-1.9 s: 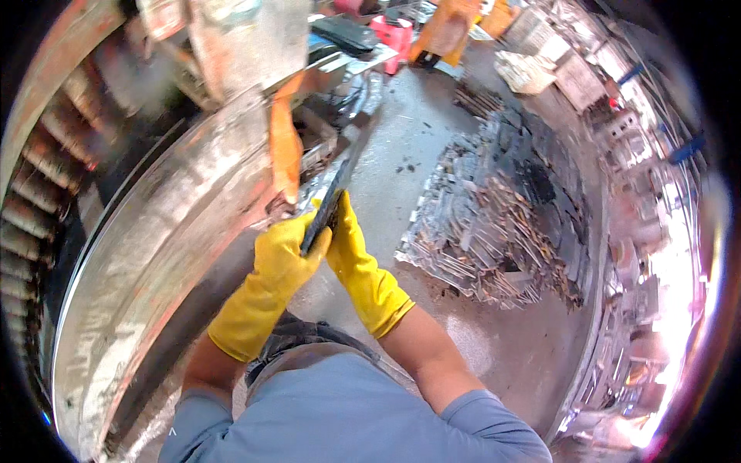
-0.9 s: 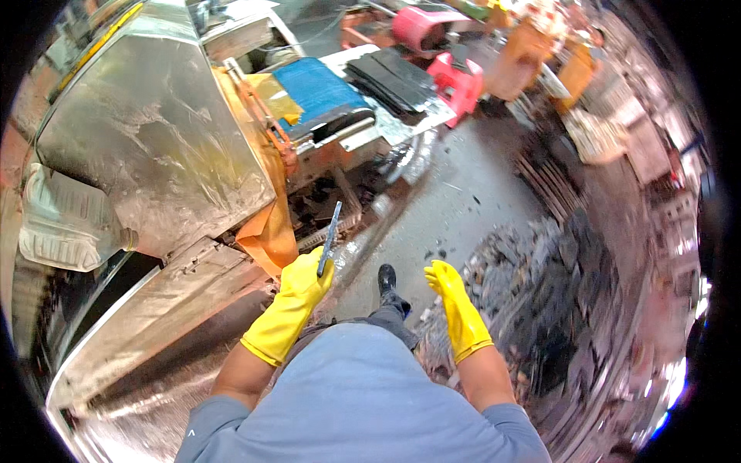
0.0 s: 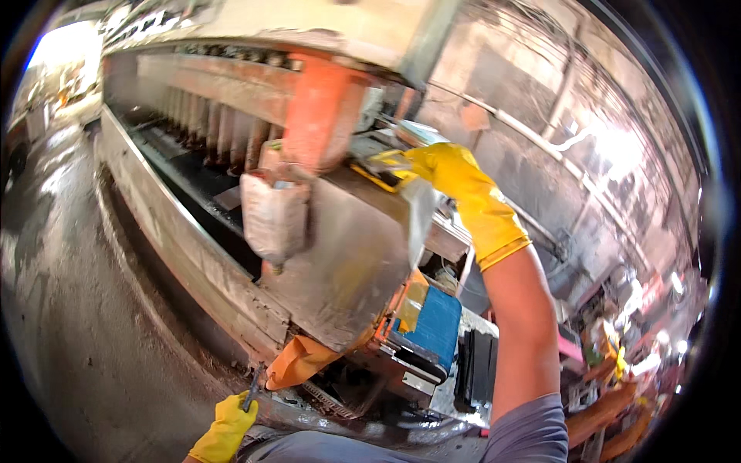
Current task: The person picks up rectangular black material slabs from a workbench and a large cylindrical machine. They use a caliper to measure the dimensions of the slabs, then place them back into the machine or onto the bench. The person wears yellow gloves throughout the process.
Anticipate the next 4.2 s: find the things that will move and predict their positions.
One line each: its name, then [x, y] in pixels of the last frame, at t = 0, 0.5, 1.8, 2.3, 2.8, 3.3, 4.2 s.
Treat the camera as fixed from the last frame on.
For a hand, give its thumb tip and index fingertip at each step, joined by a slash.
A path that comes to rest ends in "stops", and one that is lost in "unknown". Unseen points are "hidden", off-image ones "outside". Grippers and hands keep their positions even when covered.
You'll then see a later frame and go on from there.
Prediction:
grey marble tile with white vein: [252, 388] [234, 387] [361, 416] [360, 417] [355, 419] [351, 419] [343, 421]
steel vernier caliper: [388, 166] [407, 170] [416, 421] [391, 412] [374, 418] [369, 420] [359, 421]
left hand: [254, 402]/[253, 394] [235, 405]/[233, 399] [352, 430]/[351, 417] [352, 431]/[349, 420] [350, 433]/[344, 427] [345, 434]/[340, 425] [339, 435]/[332, 429]
right hand: [415, 169]/[406, 159] [421, 162]/[411, 156] [415, 432]/[424, 416] [394, 431]/[405, 410] [381, 435]/[388, 413] [375, 434]/[382, 417] [365, 434]/[369, 416]

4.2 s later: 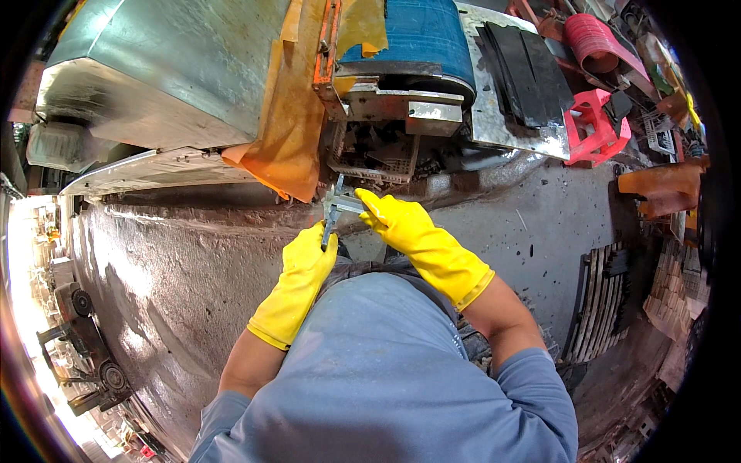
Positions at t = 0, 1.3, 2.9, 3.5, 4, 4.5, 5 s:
grey marble tile with white vein: [332, 214] [312, 218] [314, 231] [313, 233] [311, 236] [298, 246] [299, 263]
steel vernier caliper: [347, 205] [350, 169] [332, 210] [332, 208] [331, 209] [323, 201] [324, 195]
left hand: [334, 236]/[328, 230] [302, 217]/[331, 232] [300, 226]/[328, 248] [303, 230]/[332, 252] [304, 232]/[331, 254] [283, 215]/[311, 230] [284, 214]/[312, 235]
right hand: [365, 219]/[360, 192] [367, 201]/[369, 163] [355, 222]/[344, 193] [353, 221]/[344, 196] [350, 220]/[342, 197] [348, 215]/[336, 185] [350, 212]/[338, 176]

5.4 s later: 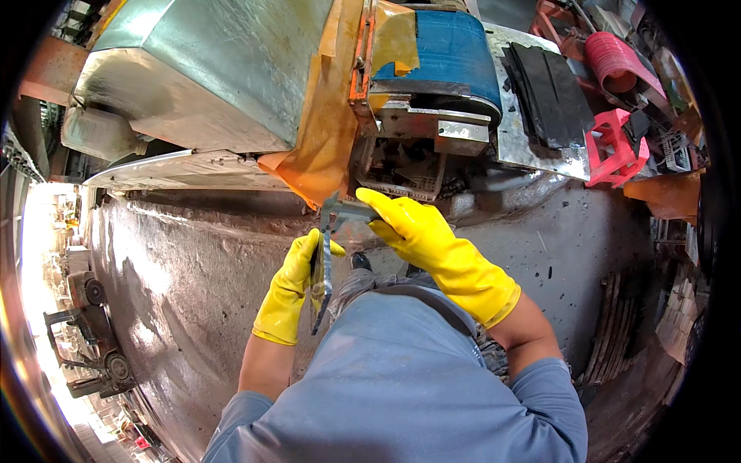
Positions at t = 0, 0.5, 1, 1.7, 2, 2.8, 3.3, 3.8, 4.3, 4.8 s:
grey marble tile with white vein: [322, 275] [325, 277] [326, 278] [324, 274] [323, 273] [322, 258] [309, 237] [258, 260] [301, 229] [430, 194]
steel vernier caliper: [351, 212] [344, 225] [347, 225] [345, 223] [345, 222] [394, 167] outside outside outside hidden
left hand: [314, 232]/[337, 253] [310, 231]/[337, 240] [313, 234]/[339, 242] [315, 236]/[346, 254] [317, 235]/[347, 250] [304, 241]/[330, 248] [295, 248]/[302, 245] [249, 265]/[255, 258] [289, 234]/[295, 226] [414, 189]/[421, 184]
right hand: [376, 229]/[365, 194] [370, 239]/[359, 206] [371, 239]/[362, 209] [367, 237]/[360, 211] [364, 234]/[357, 209] [402, 182]/[400, 172] outside outside [276, 18]/outside [453, 198]/[446, 192]

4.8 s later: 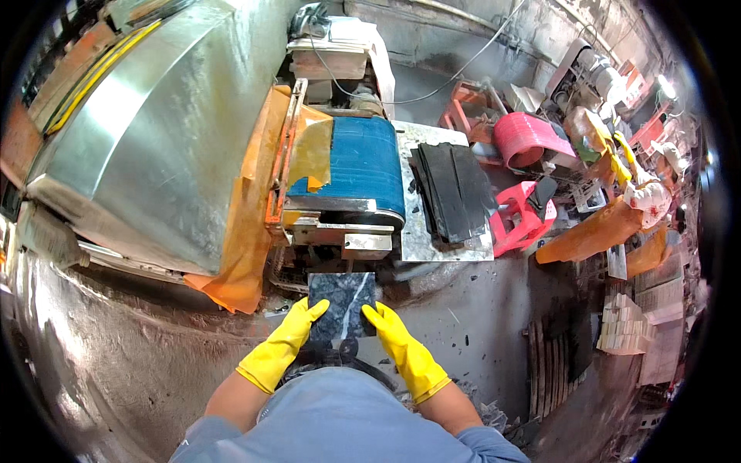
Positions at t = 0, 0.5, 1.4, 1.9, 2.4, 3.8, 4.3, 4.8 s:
grey marble tile with white vein: [342, 306] [344, 209] [354, 230] [359, 220] [355, 215] [350, 219] [337, 314] [335, 368]
chipped glossy black slab: hidden hidden [319, 146] [323, 147] [361, 171] [362, 179] [382, 255] hidden
left hand: [326, 303]/[332, 297] [332, 204]/[336, 203] [352, 217]/[345, 222] [350, 212]/[337, 224] [348, 206]/[340, 210] [342, 203]/[320, 220] [315, 310]/[314, 321] [314, 374]/[316, 378]
right hand: [362, 308]/[355, 301] [407, 258]/[403, 258] [264, 169]/[258, 150] [297, 156]/[286, 128] [340, 164]/[339, 138] [368, 165]/[377, 163] [390, 234]/[386, 238] [353, 298]/[352, 295]

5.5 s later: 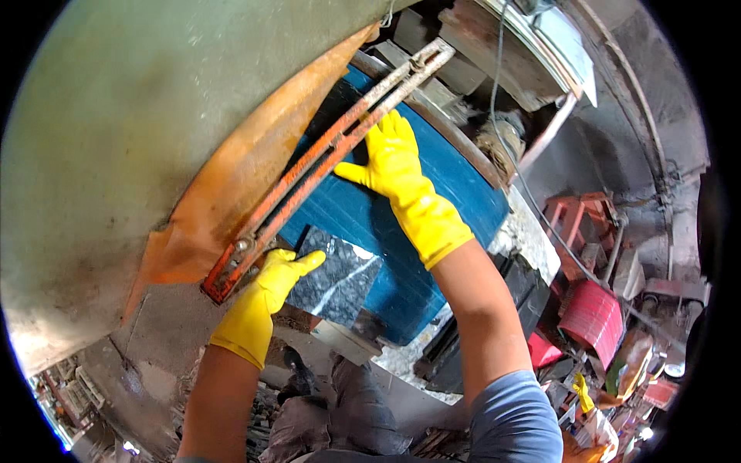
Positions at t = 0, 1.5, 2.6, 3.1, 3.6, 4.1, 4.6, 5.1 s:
grey marble tile with white vein: [333, 275] [322, 266] outside [211, 361] [193, 317] [164, 354] [169, 404] [185, 431]
square glossy black slab: [353, 150] [394, 305] outside [222, 360] [199, 315] [165, 358] [172, 410] [194, 434]
left hand: [325, 257]/[303, 258] [322, 253]/[303, 247] [241, 399]/[329, 418] [179, 341]/[255, 385] [170, 306]/[223, 307] [126, 321]/[165, 322] [127, 345]/[174, 375] [155, 382]/[210, 412]
right hand: [342, 166]/[360, 113] [406, 323]/[404, 328] outside outside unknown

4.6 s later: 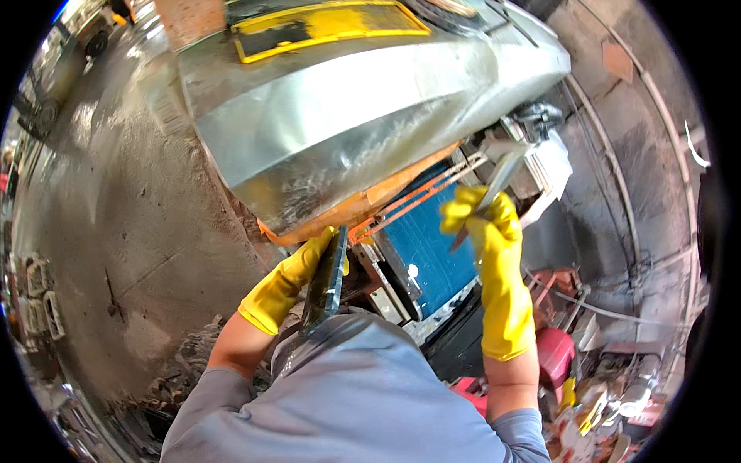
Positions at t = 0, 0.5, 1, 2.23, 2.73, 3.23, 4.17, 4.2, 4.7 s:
grey marble tile with white vein: [324, 280] [347, 287] [355, 283] [357, 283] [351, 287] [350, 287] [340, 287] [339, 287] [337, 293]
steel vernier caliper: [500, 179] [446, 285] [420, 272] [403, 276] [397, 276] [393, 275] [385, 273] stops
square glossy black slab: [331, 280] [353, 289] [361, 285] [361, 285] [354, 288] [353, 289] [343, 288] [342, 288] [358, 283]
left hand: [328, 232]/[343, 260] [366, 243]/[367, 277] [363, 237]/[373, 258] [366, 259]/[374, 267] [365, 259]/[370, 266] [368, 260]/[371, 266] [351, 262]/[358, 277] [351, 262]/[358, 277] [356, 263]/[362, 273]
right hand: [472, 223]/[464, 192] [443, 294]/[438, 300] [433, 295]/[430, 275] [421, 295]/[429, 269] [414, 295]/[423, 271] [409, 294]/[416, 273] [401, 292]/[406, 272] [401, 291]/[406, 272] [396, 288]/[403, 268]

